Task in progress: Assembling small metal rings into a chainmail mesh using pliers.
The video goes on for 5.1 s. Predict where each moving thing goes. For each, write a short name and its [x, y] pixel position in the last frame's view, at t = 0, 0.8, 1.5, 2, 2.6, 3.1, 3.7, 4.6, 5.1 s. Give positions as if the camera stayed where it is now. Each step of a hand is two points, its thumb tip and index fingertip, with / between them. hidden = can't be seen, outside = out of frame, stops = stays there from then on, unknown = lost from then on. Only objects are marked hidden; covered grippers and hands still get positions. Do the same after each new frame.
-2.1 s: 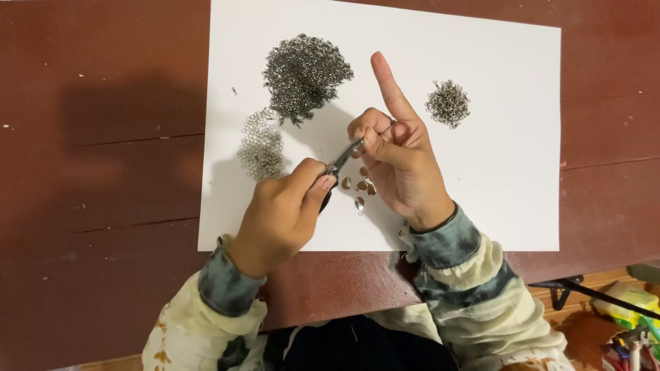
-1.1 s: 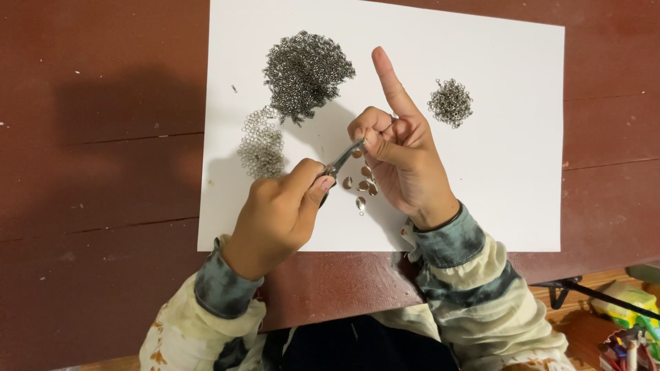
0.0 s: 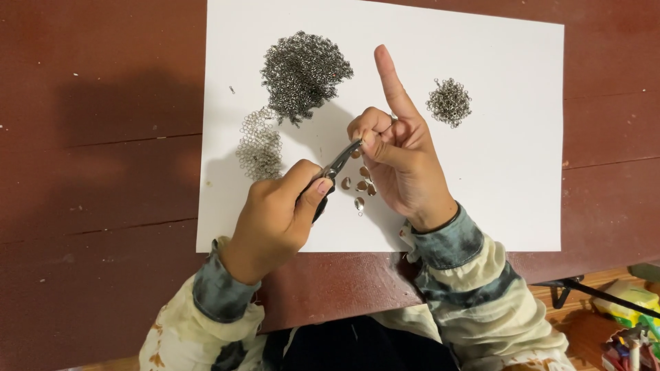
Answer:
black-handled needle-nose pliers: [329, 174] [324, 169] [425, 115] [408, 100] [178, 100] [203, 112] [195, 113] [200, 115] [222, 123]
small metal ring link: [362, 140] [357, 133] [452, 108] hidden hidden hidden hidden hidden hidden
left hand: [322, 184]/[317, 193] [318, 180]/[317, 184] [443, 121]/[443, 98] [423, 105]/[427, 98] [187, 98]/[206, 112] [209, 109]/[227, 128] [196, 111]/[218, 127] [201, 116]/[222, 133] [225, 125]/[239, 144]
right hand: [356, 142]/[380, 58] [355, 141]/[387, 53] [447, 107]/[527, 30] [477, 101]/[510, 30] [308, 127]/[299, 113] [291, 110]/[289, 105] [298, 110]/[298, 101] [302, 100]/[302, 101] [284, 113]/[287, 115]

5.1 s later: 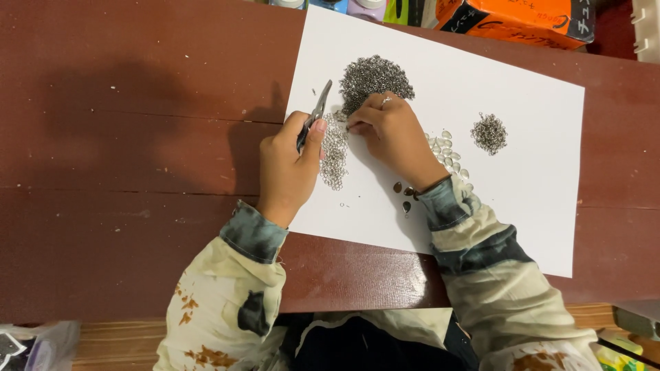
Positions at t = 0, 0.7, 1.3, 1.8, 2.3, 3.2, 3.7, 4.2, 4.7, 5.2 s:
black-handled needle-nose pliers: [313, 118] [319, 121] [364, 158] [373, 160] [374, 162] stops
small metal ring: hidden [365, 122] [391, 136] [396, 133] [398, 134] stops
left hand: [318, 120]/[319, 140] [323, 125]/[324, 145] [364, 163]/[367, 163] [371, 166]/[377, 164] [373, 167]/[378, 164] [375, 169]/[381, 162] [376, 169]/[382, 162] [376, 170]/[382, 161] [375, 170]/[381, 164] [376, 170]/[380, 166]
right hand: [348, 125]/[351, 127] [371, 121]/[368, 126] [392, 131]/[392, 132] [397, 136]/[402, 134] [397, 136]/[403, 133] [395, 142]/[402, 138] stops

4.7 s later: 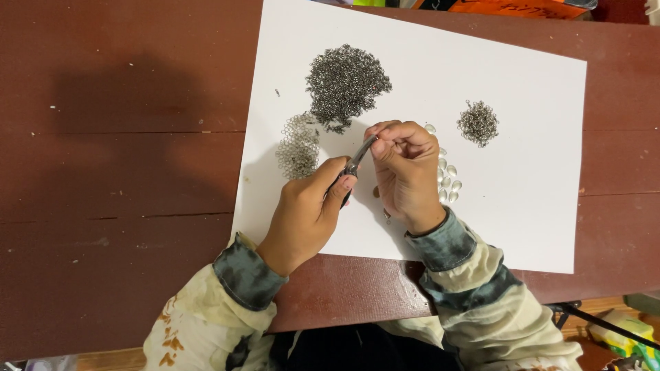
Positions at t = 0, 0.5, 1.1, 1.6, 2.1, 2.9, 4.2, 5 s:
black-handled needle-nose pliers: [351, 169] [350, 168] [351, 171] [333, 161] [308, 152] [309, 151] [308, 151] [320, 161]
small metal ring: [376, 136] [376, 137] [377, 140] [360, 125] hidden hidden hidden hidden
left hand: [346, 178]/[355, 168] [347, 179]/[353, 171] [347, 179]/[355, 181] [330, 166]/[339, 172] [303, 151]/[314, 163] [304, 154]/[316, 167] [303, 155]/[315, 165] [316, 166]/[326, 176]
right hand: [374, 141]/[382, 135] [372, 142]/[381, 136] [372, 146]/[381, 141] [363, 129]/[369, 118] [338, 132]/[342, 122] [333, 116]/[339, 119] [352, 110]/[350, 114] [353, 126]/[355, 116]

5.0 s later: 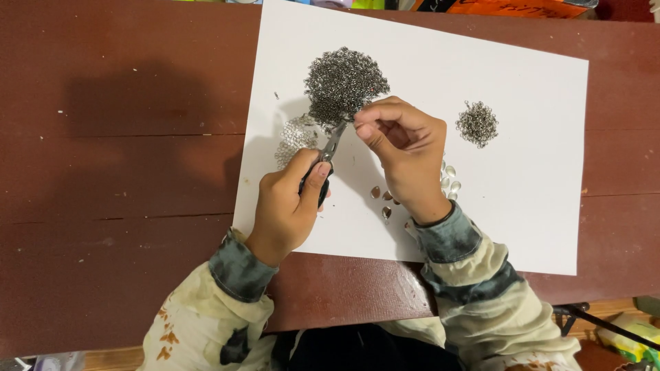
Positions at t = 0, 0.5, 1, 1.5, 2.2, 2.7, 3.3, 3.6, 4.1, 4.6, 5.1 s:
black-handled needle-nose pliers: [324, 160] [331, 163] [334, 172] [334, 166] [333, 168] [334, 169] [332, 169] [332, 173] [330, 169] [313, 155] [309, 151]
small dark metal link: [352, 122] [355, 126] [361, 132] [363, 133] [363, 137] [364, 137] [359, 140] [363, 142] [361, 137] hidden hidden
left hand: [319, 164]/[329, 175] [325, 165]/[337, 176] [332, 174]/[343, 193] [331, 174]/[336, 173] [329, 178]/[331, 180] [331, 178]/[330, 185] [327, 179]/[326, 189] [329, 181]/[327, 191] [326, 179]/[324, 188] [309, 166]/[310, 160] [303, 160]/[311, 162]
right hand: [356, 124]/[358, 115] [356, 125]/[365, 97] [358, 130]/[366, 90] [362, 131]/[374, 67] [358, 139]/[371, 64] [361, 136]/[379, 59] [359, 138]/[382, 55] [358, 140]/[377, 56] [358, 141]/[380, 56] [359, 128]/[376, 70] [371, 113]/[366, 114]

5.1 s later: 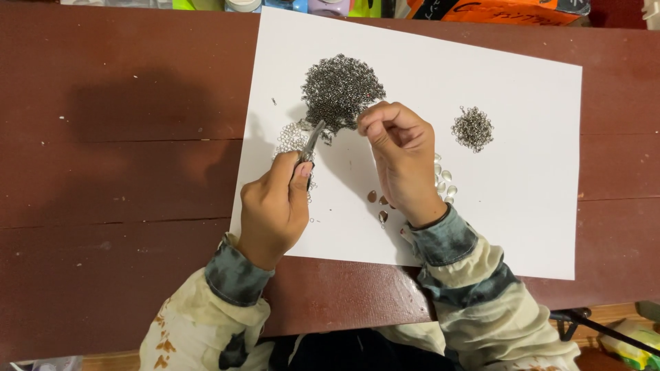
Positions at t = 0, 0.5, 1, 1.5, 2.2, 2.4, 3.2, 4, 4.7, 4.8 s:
black-handled needle-nose pliers: [306, 158] [302, 157] [301, 158] [300, 160] [300, 157] [310, 159] [339, 172] stops
small dark metal link: hidden hidden hidden hidden hidden [343, 126] [365, 140] [364, 146] stops
left hand: [300, 166]/[308, 168] [299, 166]/[304, 168] [296, 168]/[302, 167] [295, 170]/[300, 166] [295, 168]/[300, 166] [307, 167]/[312, 171] [334, 178]/[338, 185] [335, 180]/[338, 193] [333, 182]/[336, 196] [335, 183]/[337, 188]
right hand: [367, 120]/[362, 121] [356, 122]/[359, 121] [324, 138]/[319, 138] [320, 136]/[325, 139] [335, 129]/[333, 134] [350, 124]/[350, 128] [363, 137]/[362, 140] [362, 146]/[369, 144] stops

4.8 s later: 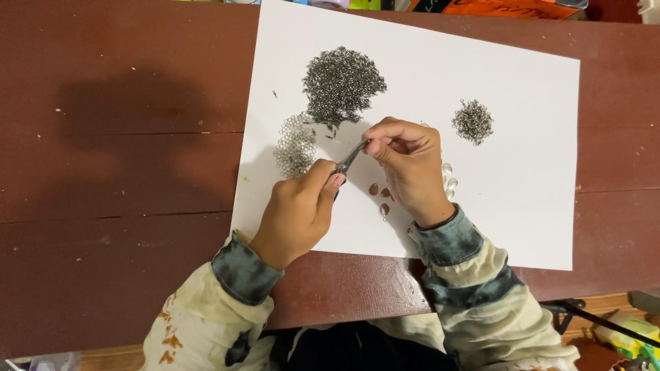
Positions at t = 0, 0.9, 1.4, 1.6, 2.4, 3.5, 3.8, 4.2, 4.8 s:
black-handled needle-nose pliers: [340, 169] [343, 171] [343, 170] [343, 171] [342, 173] [341, 174] [348, 182] [342, 178] [342, 180]
small dark metal link: [367, 141] [369, 143] [370, 142] [372, 141] [366, 143] [369, 138] [378, 149] [370, 141] [370, 144]
left hand: [335, 175]/[337, 181] [336, 179]/[338, 186] [337, 180]/[341, 177] [341, 180]/[344, 180] [336, 180]/[341, 191] [337, 177]/[345, 190] [344, 185]/[351, 203] [337, 183]/[346, 201] [338, 184]/[345, 206]
right hand: [365, 140]/[367, 135] [363, 143]/[363, 140] [366, 142]/[368, 137] [366, 141]/[367, 135] [363, 146]/[363, 138] [370, 139]/[377, 126] [376, 138]/[384, 111] [373, 143]/[396, 99] [370, 144]/[400, 94]

